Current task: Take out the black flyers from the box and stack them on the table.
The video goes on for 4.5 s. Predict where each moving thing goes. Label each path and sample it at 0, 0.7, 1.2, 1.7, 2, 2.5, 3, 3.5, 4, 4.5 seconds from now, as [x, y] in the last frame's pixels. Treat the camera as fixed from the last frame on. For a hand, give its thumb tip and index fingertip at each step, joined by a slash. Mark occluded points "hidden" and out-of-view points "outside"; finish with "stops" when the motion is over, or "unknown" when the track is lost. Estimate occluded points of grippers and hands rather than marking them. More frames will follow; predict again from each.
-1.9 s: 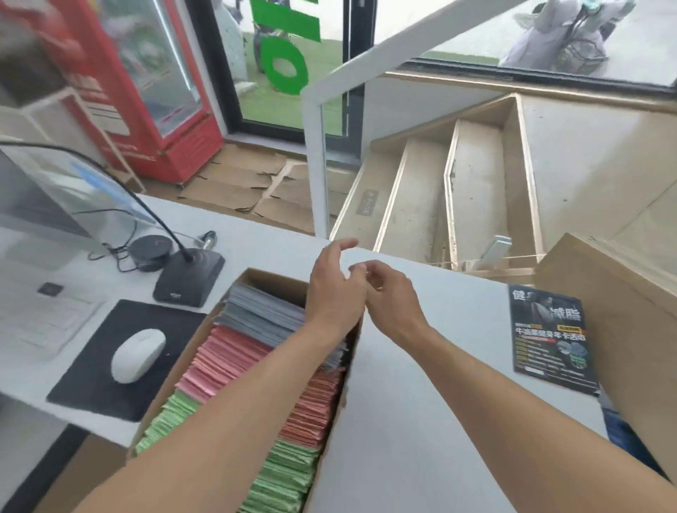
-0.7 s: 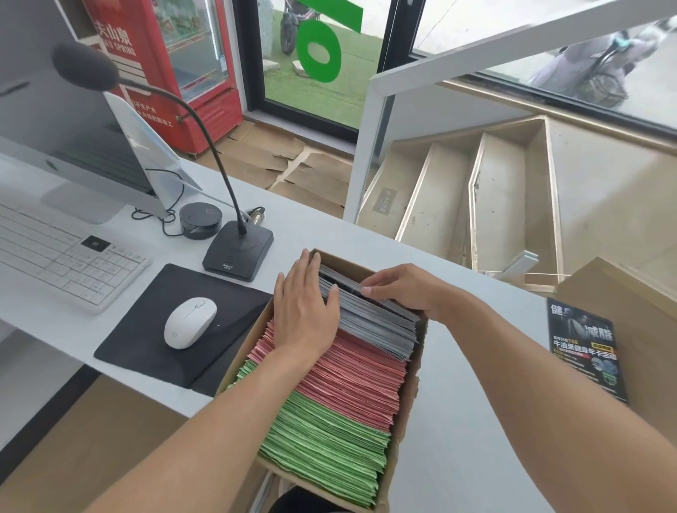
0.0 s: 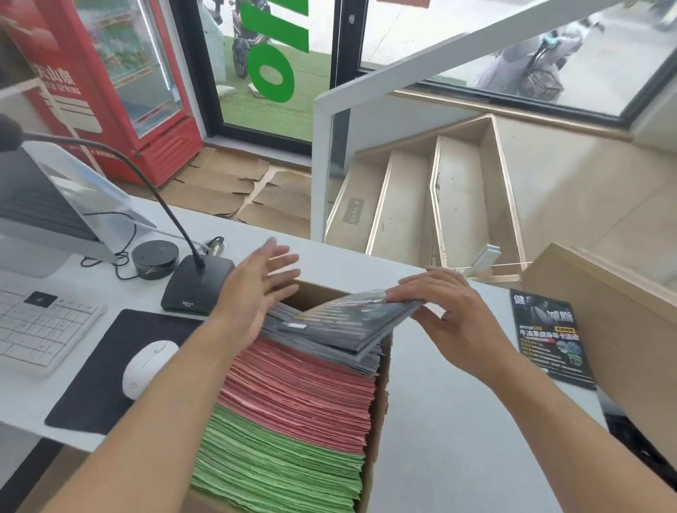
bunch of black flyers: [349, 318] [515, 356] [522, 374] [528, 382] [521, 381] [509, 359] [561, 325] [549, 335] [551, 337] [557, 336]
left hand: [273, 241]/[288, 249] [504, 350]/[501, 326] [537, 362]/[508, 348] [523, 329]/[513, 340] [504, 370]/[506, 360] [496, 316]/[489, 309] [550, 321]/[553, 317] [562, 331]/[536, 322] [561, 332]/[540, 313] [397, 263]/[398, 241]
right hand: [405, 305]/[389, 296] [587, 344]/[559, 331] [588, 346]/[555, 354] [571, 346]/[563, 357] [540, 369]/[544, 359] [549, 371]/[543, 363] [598, 332]/[594, 327] [566, 344]/[580, 342] [570, 345]/[589, 330] [421, 281]/[408, 276]

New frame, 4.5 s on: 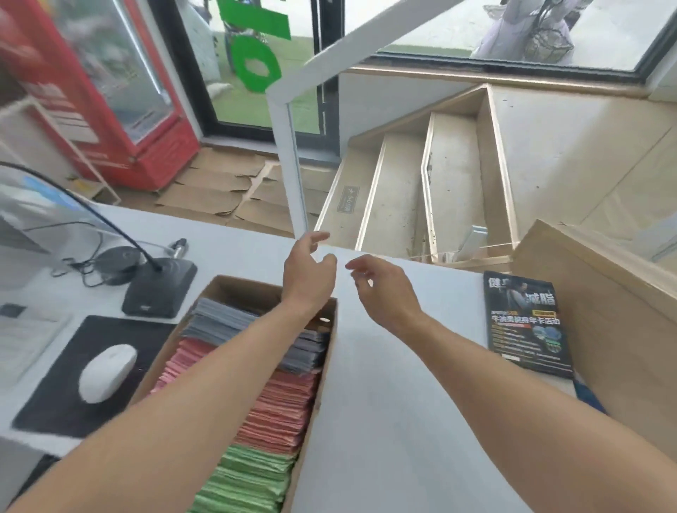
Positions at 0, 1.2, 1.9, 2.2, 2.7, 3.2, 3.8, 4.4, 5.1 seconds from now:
bunch of black flyers: hidden [273, 320] [256, 308] [251, 298] [366, 317] [451, 339] [443, 353] [525, 316] [521, 322]
left hand: [327, 257]/[330, 233] [221, 289]/[230, 280] [219, 289]/[218, 270] [148, 259]/[169, 254] [340, 307]/[348, 313] [419, 346]/[424, 329] [416, 355]/[420, 339] [505, 307]/[502, 297] [506, 368]/[478, 309]
right hand: [359, 273]/[345, 268] [248, 315]/[253, 316] [261, 304]/[258, 304] [284, 296]/[272, 289] [405, 299]/[394, 276] [466, 365]/[465, 350] [456, 375]/[454, 346] [558, 321]/[556, 309] [518, 283]/[517, 272]

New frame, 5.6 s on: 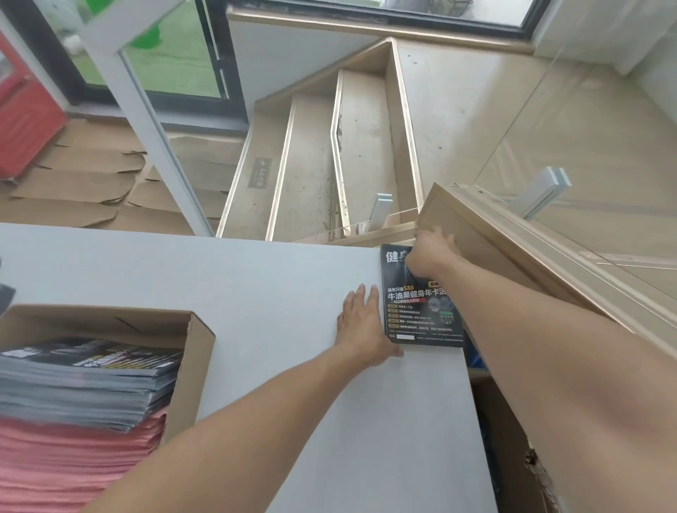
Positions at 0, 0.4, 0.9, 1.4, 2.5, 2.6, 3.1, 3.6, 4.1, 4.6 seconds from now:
bunch of black flyers: hidden hidden hidden hidden [93, 320] [64, 312] [229, 319] [324, 338] [351, 347] [322, 347]
left hand: [403, 346]/[369, 283] [188, 282]/[172, 247] [3, 335]/[16, 322] [3, 340]/[8, 318] outside outside [155, 308]/[176, 290] [290, 341]/[300, 325] [267, 337]/[251, 304] [294, 339]/[295, 325]
right hand: [415, 258]/[417, 242] [214, 249]/[192, 245] [25, 385]/[55, 364] [32, 372]/[54, 363] [95, 333]/[82, 324] [61, 326]/[50, 315] [254, 319]/[262, 256] [338, 339]/[371, 296] [398, 323]/[401, 308] [346, 375]/[364, 351]

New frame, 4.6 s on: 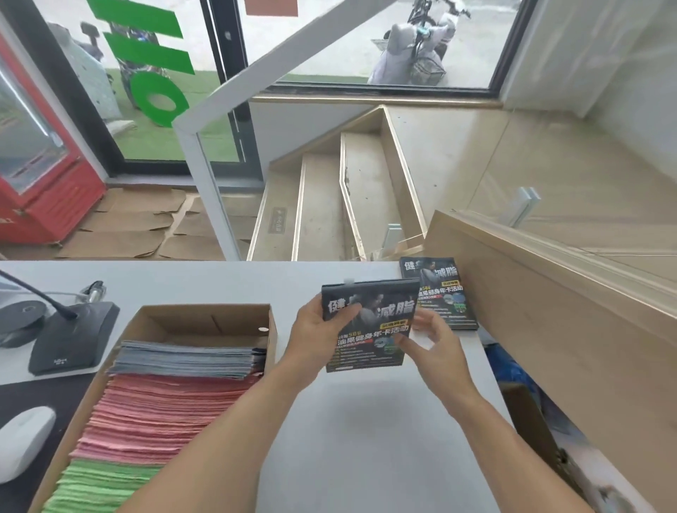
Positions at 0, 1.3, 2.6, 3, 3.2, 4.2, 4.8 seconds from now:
bunch of black flyers: [369, 325] [436, 285] [440, 290] stops
bunch of black flyers: hidden hidden hidden hidden hidden [190, 328] [272, 300]
left hand: [356, 305]/[354, 298] [425, 297]/[420, 285] [368, 267]/[350, 250] [172, 310]/[170, 296] [164, 320]/[156, 313] [155, 323]/[115, 304] [217, 263]/[272, 288]
right hand: [393, 335]/[404, 316] [453, 287]/[462, 275] [399, 267]/[393, 247] [212, 323]/[206, 324] [180, 345]/[186, 347] [205, 326]/[206, 320] [320, 296]/[292, 283]

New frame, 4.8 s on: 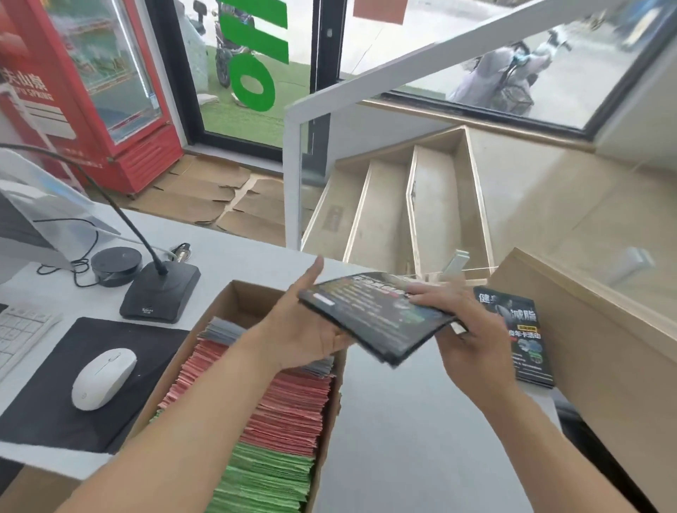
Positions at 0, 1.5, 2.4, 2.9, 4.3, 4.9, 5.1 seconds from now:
bunch of black flyers: [378, 311] [452, 362] [452, 352] [523, 322] [516, 334] stops
left hand: [332, 261]/[373, 297] [429, 361]/[429, 332] [426, 341]/[431, 330] [501, 323]/[509, 315] [401, 280]/[399, 257] [243, 307]/[231, 303] [242, 311]/[230, 302]
right hand: [426, 319]/[411, 301] [453, 374]/[463, 356] [469, 360]/[473, 345] [538, 322]/[542, 318] [439, 288]/[419, 269] [262, 343]/[266, 336] [265, 339]/[267, 339]

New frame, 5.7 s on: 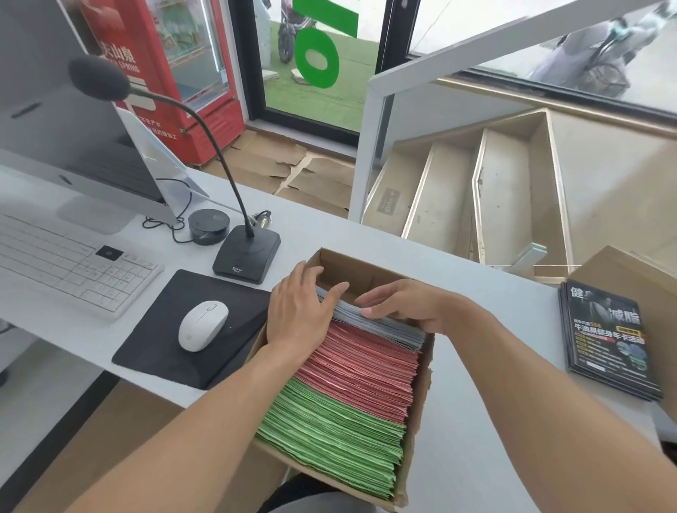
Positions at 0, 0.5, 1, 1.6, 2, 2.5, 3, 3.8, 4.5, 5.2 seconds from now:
bunch of black flyers: hidden [369, 304] [365, 277] [532, 254] [572, 314] [597, 359] [589, 348] [640, 328] [644, 327] [647, 334]
left hand: [343, 281]/[318, 267] [340, 279]/[312, 256] [336, 274]/[306, 247] [485, 255]/[497, 261] [524, 292]/[520, 294] [545, 360]/[537, 324] [526, 334]/[526, 322] [597, 339]/[593, 317] [627, 355]/[611, 331] [340, 272]/[333, 262]
right hand: [358, 314]/[356, 308] [371, 293]/[365, 295] [389, 281]/[383, 282] [459, 333]/[465, 290] [564, 314]/[559, 301] [565, 371]/[580, 353] [561, 367]/[567, 340] [640, 347]/[645, 338] [630, 347]/[661, 344] [365, 316]/[361, 309]

